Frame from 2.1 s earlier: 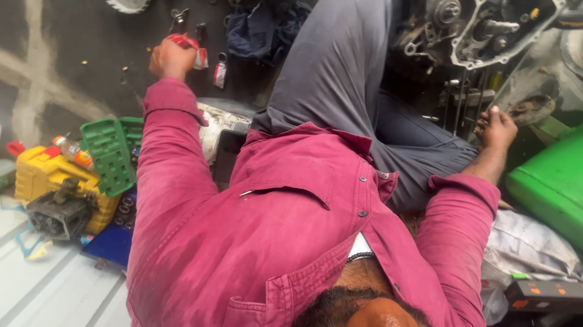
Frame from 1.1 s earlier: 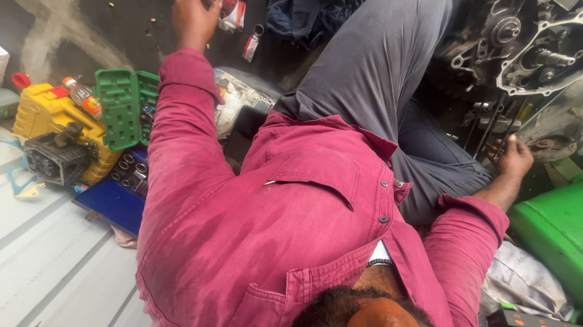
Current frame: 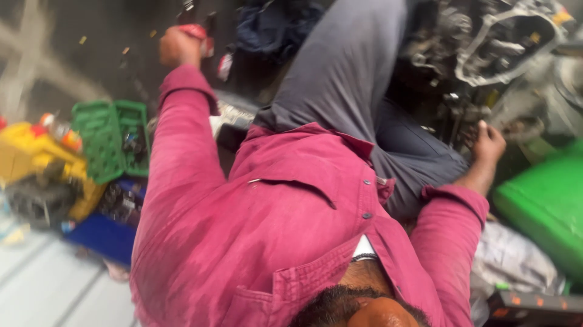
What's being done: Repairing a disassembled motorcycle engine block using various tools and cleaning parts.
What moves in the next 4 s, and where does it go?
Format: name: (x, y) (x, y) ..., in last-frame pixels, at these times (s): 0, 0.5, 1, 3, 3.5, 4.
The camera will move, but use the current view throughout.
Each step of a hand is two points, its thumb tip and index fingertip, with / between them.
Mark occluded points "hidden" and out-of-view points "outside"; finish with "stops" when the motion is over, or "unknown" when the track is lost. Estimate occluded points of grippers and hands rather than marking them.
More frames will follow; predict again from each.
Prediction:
red and white plastic packet: (197, 37) (197, 53) (195, 48) (214, 1) stops
metal T-handle socket wrench: (504, 98) (494, 96) (492, 96) (517, 70) (511, 74) (485, 76)
left hand: (192, 35)/(185, 34) (189, 46)/(179, 47) (189, 48)/(177, 44) outside outside outside
right hand: (481, 118)/(476, 121) (471, 118)/(469, 120) (467, 117)/(466, 119) (493, 108)/(504, 107) (490, 107)/(496, 107) (458, 112)/(471, 114)

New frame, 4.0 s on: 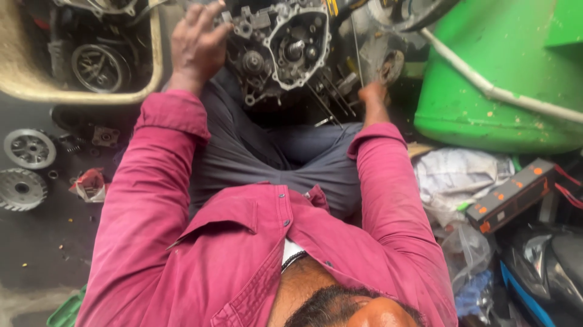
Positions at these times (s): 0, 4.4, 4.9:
metal T-handle socket wrench: (358, 53) outside outside
left hand: (220, 33)/(229, 27) outside outside

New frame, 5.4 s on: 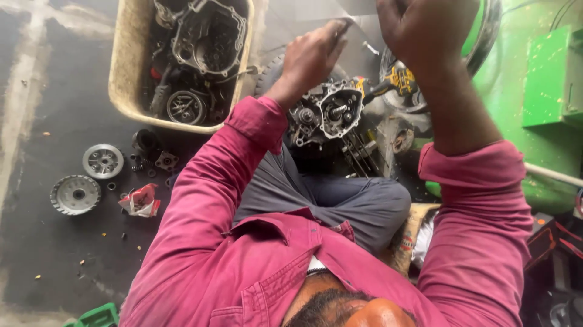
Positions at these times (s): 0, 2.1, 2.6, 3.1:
metal T-handle socket wrench: (348, 22) (315, 78) (329, 70) (335, 70)
left hand: (344, 37)/(342, 26) (297, 126)/(300, 89) (323, 86)/(317, 83) (322, 88)/(316, 90)

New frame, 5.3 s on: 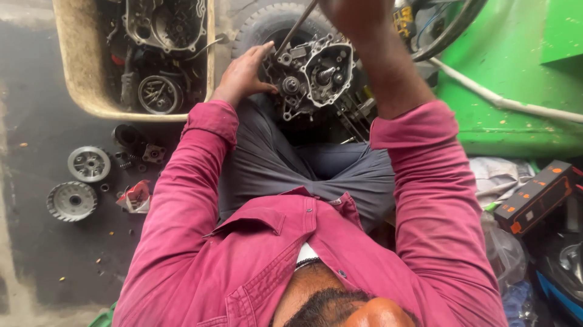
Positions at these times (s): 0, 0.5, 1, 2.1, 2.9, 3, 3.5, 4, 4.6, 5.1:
metal T-handle socket wrench: hidden hidden (287, 127) (207, 183) (310, 141) stops
dark blue cloth rag: (169, 178) (169, 178) (169, 178) (169, 178) (196, 158) (182, 163) (187, 166) (233, 156) (255, 174) (244, 160)
left hand: (275, 94)/(273, 42) (266, 62)/(260, 46) (236, 143)/(231, 140) (197, 198)/(191, 197) (168, 159)/(173, 156) (145, 165)/(155, 155) (137, 154)/(143, 145) (179, 151)/(215, 115) (249, 155)/(241, 135) (227, 152)/(241, 123)

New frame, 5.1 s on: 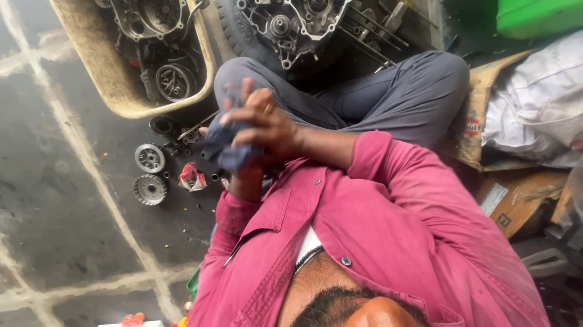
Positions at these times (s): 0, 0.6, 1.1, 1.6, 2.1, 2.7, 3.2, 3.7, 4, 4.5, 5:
dark blue cloth rag: (228, 144) (294, 122) (318, 55) (311, 58) (317, 94) (333, 91) outside outside outside outside hidden
left hand: (223, 135)/(233, 95) (325, 135)/(305, 99) (244, 124)/(262, 124) (253, 123)/(249, 108) (256, 118)/(256, 106) (254, 116)/(256, 106) (254, 113)/(257, 104) (264, 110)/(263, 100) (263, 110)/(263, 101) (262, 109)/(262, 101) (266, 105)/(267, 97)
right hand: (238, 151)/(235, 139) (302, 131)/(291, 117) (326, 61)/(325, 52) (334, 62)/(320, 50) (319, 70)/(331, 51) (329, 61)/(333, 43) outside outside outside outside unknown

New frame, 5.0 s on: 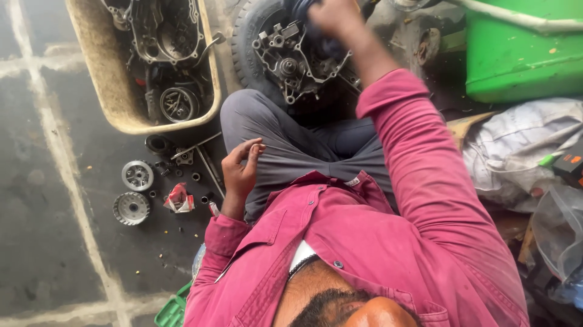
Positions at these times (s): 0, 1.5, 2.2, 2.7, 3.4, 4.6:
dark blue cloth rag: hidden (262, 159) (212, 189) hidden hidden hidden
left hand: (257, 146)/(258, 139) (247, 150)/(246, 138) (207, 165)/(204, 164) (214, 111)/(206, 101) (238, 46)/(243, 47) (261, 26)/(268, 48)

